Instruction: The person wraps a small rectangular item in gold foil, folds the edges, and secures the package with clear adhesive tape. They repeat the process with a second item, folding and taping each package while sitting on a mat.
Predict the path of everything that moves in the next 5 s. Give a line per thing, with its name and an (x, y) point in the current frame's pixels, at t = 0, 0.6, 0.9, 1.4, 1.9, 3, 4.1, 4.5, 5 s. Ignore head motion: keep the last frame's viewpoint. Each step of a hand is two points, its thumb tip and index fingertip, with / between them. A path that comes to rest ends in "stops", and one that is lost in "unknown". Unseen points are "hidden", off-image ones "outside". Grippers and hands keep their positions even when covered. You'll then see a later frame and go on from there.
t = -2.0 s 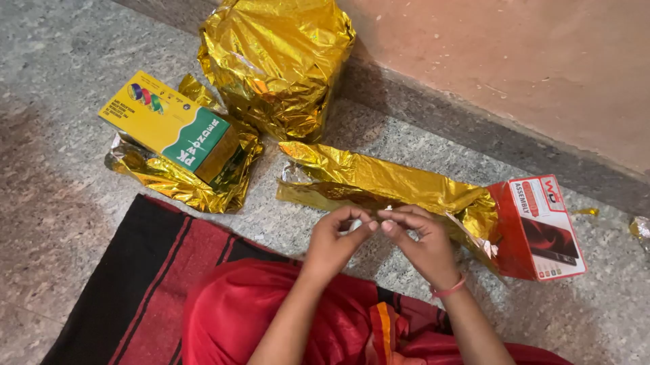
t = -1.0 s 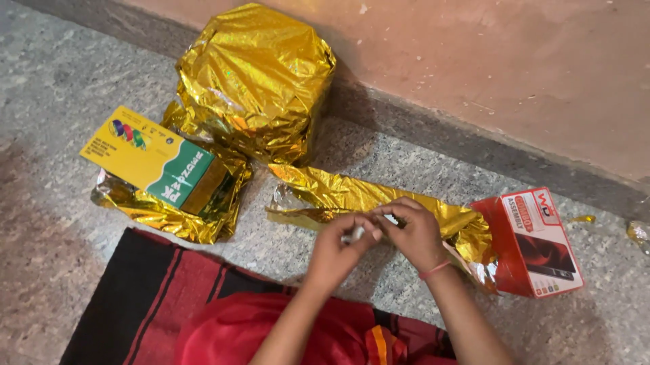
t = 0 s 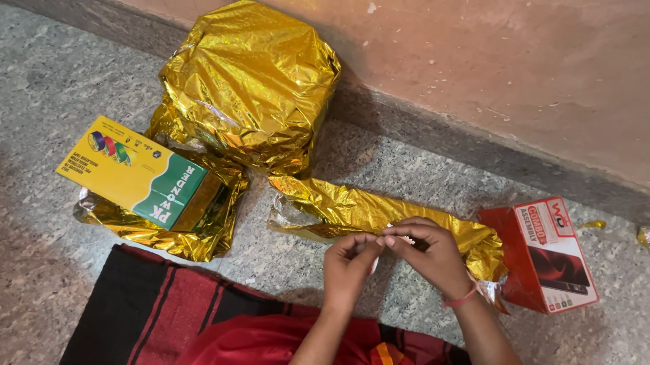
small roll of clear tape: (373, 264) (377, 265) (376, 262) (374, 251) (374, 251) (358, 256) (364, 273) stops
left hand: (379, 242)/(381, 243) (384, 243)/(385, 244) (385, 244)/(384, 244) (391, 244)/(368, 237) (391, 248)/(367, 259) (375, 257)/(368, 250) (372, 257)/(374, 259) (370, 255)/(372, 256) (373, 249)/(371, 257)
right hand: (389, 243)/(385, 232) (393, 239)/(389, 235) (390, 242)/(387, 235) (390, 229)/(393, 223) (386, 227)/(393, 223) (389, 227)/(393, 219) (381, 262)/(377, 253) (384, 262)/(377, 251) (385, 258)/(380, 247)

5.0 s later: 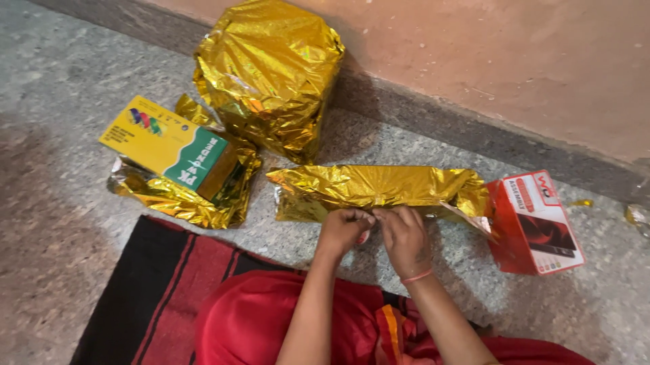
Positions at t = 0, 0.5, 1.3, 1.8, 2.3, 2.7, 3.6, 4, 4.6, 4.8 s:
long box wrapped in gold foil: (382, 194) (380, 190) (380, 190) (380, 190) (380, 190) (380, 190) (394, 184) (434, 201) (424, 211) (435, 210)
small roll of clear tape: (363, 236) (362, 241) (408, 256) (490, 259) (502, 233) (513, 209) (514, 214) stops
left hand: (372, 218)/(371, 225) (372, 227)/(368, 231) (416, 248)/(420, 240) (501, 253)/(498, 243) (511, 219)/(499, 222) (527, 248)/(505, 219) (392, 231)/(356, 182) (433, 217)/(409, 180) (401, 185)/(408, 187) (411, 195)/(413, 173)
right hand: (383, 221)/(378, 211) (381, 250)/(381, 242) (423, 251)/(418, 235) (505, 241)/(503, 235) (530, 210)/(537, 210) (524, 205)/(557, 194) (434, 238)/(448, 180) (450, 256)/(445, 212) (448, 230)/(460, 209) (461, 217)/(459, 216)

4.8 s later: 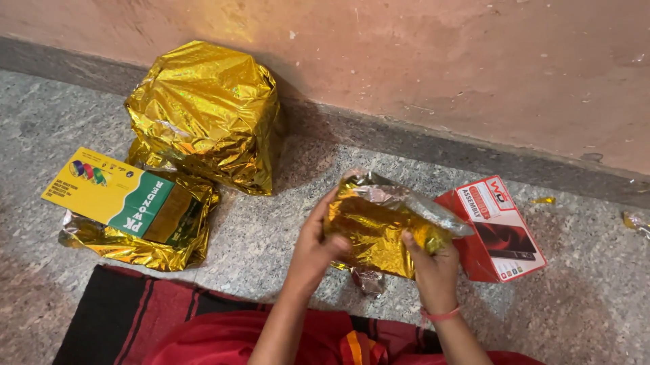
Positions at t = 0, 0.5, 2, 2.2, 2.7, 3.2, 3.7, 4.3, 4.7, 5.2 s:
long box wrapped in gold foil: (384, 229) (384, 225) (375, 230) (371, 231) (365, 227) (375, 225) (378, 225) (364, 221) (376, 224) (380, 229)
left hand: (339, 222)/(343, 199) (351, 218)/(348, 208) (376, 206)/(351, 162) (356, 193)/(364, 179) (335, 240)/(310, 205) (380, 266)/(379, 232) (374, 265)/(384, 236) (348, 227)/(341, 224) (352, 219)/(351, 205) (332, 211)/(325, 235)
right hand: (407, 235)/(407, 233) (430, 238)/(435, 219) (355, 271)/(374, 240) (353, 269)/(377, 231) (355, 265)/(386, 226) (373, 271)/(373, 244) (383, 254)/(408, 200) (385, 241)/(396, 218) (402, 237)/(412, 217) (420, 225)/(411, 228)

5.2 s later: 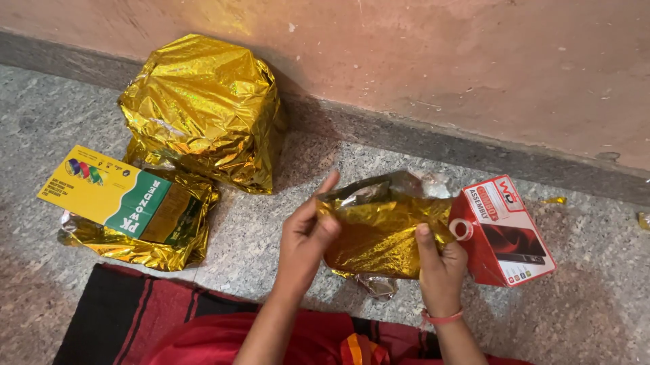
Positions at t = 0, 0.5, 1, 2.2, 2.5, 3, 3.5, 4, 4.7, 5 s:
long box wrapped in gold foil: (382, 231) (354, 225) (358, 228) (376, 237) (375, 237) (371, 239) (375, 242) (373, 241) (368, 229) (373, 226)
left hand: (331, 215)/(324, 239) (343, 211)/(340, 239) (342, 212)/(347, 230) (351, 235)/(378, 223) (353, 234)/(375, 221) (369, 242)/(375, 248) (364, 248)/(379, 233) (367, 246)/(372, 241) (351, 251)/(342, 209) (334, 232)/(324, 229)
right hand: (423, 229)/(414, 231) (392, 247)/(403, 241) (371, 254)/(372, 235) (395, 211)/(387, 204) (394, 202)/(389, 189) (387, 242)/(396, 206) (397, 250)/(391, 216) (389, 246)/(384, 225) (373, 248)/(385, 222) (402, 227)/(402, 214)

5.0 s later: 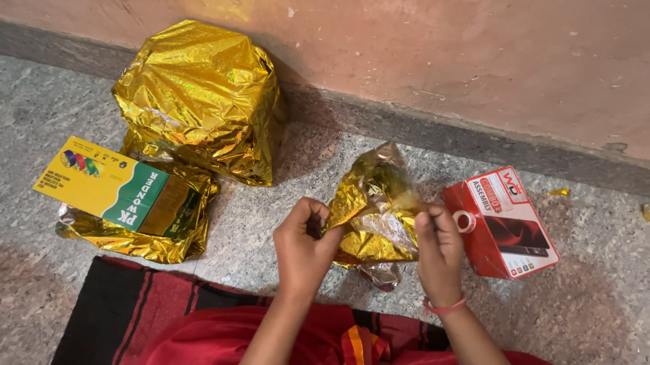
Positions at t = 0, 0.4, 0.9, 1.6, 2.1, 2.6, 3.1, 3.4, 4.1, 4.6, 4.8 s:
long box wrapped in gold foil: (376, 218) (369, 218) (360, 215) (386, 209) (374, 208) (368, 214) (365, 224) (362, 224) (367, 228) stops
left hand: (336, 224)/(326, 221) (336, 204)/(334, 210) (336, 215)/(327, 209) (355, 234)/(348, 220) (357, 243)/(365, 220) (357, 249)/(361, 239) (334, 222)/(349, 207) (351, 216)/(342, 177) (350, 257)/(359, 256) (360, 183)/(331, 178) (379, 214)/(344, 165)
right hand: (406, 219)/(405, 206) (411, 216)/(408, 206) (405, 222)/(409, 215) (419, 222)/(422, 229) (390, 239)/(398, 218) (392, 248)/(382, 226) (384, 249)/(386, 238) (382, 250)/(385, 240) (380, 258)/(386, 239) (387, 258)/(385, 229) (389, 255)/(386, 232)

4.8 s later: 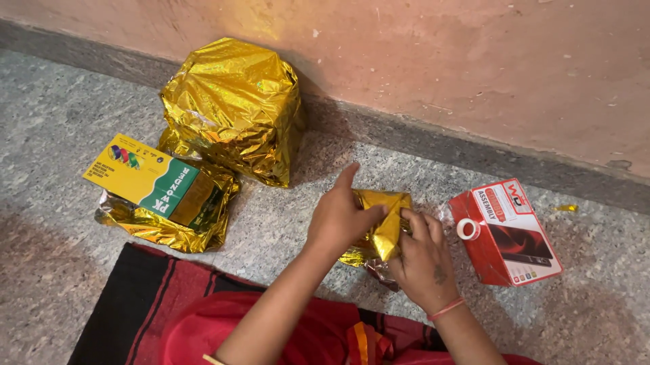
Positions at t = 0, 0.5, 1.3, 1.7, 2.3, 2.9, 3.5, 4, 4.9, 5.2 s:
long box wrapped in gold foil: (376, 225) (373, 227) (373, 221) (373, 217) (369, 217) (364, 217) (365, 215) (368, 216) (366, 213) (371, 211)
left hand: (383, 210)/(353, 165) (367, 243)/(361, 204) (350, 240)/(371, 202) (353, 227)/(373, 199) (358, 227)/(371, 200) (355, 224)/(365, 195) (360, 227)/(367, 198) (365, 236)/(367, 198) (358, 223)/(365, 191) (362, 219)/(368, 188)
right hand: (392, 251)/(391, 229) (396, 253)/(389, 232) (385, 234)/(379, 229) (397, 232)/(405, 201) (381, 228)/(376, 211) (377, 226)/(368, 216) (377, 222)/(371, 212) (380, 219)/(375, 206) (377, 235)/(363, 218) (381, 231)/(369, 215)

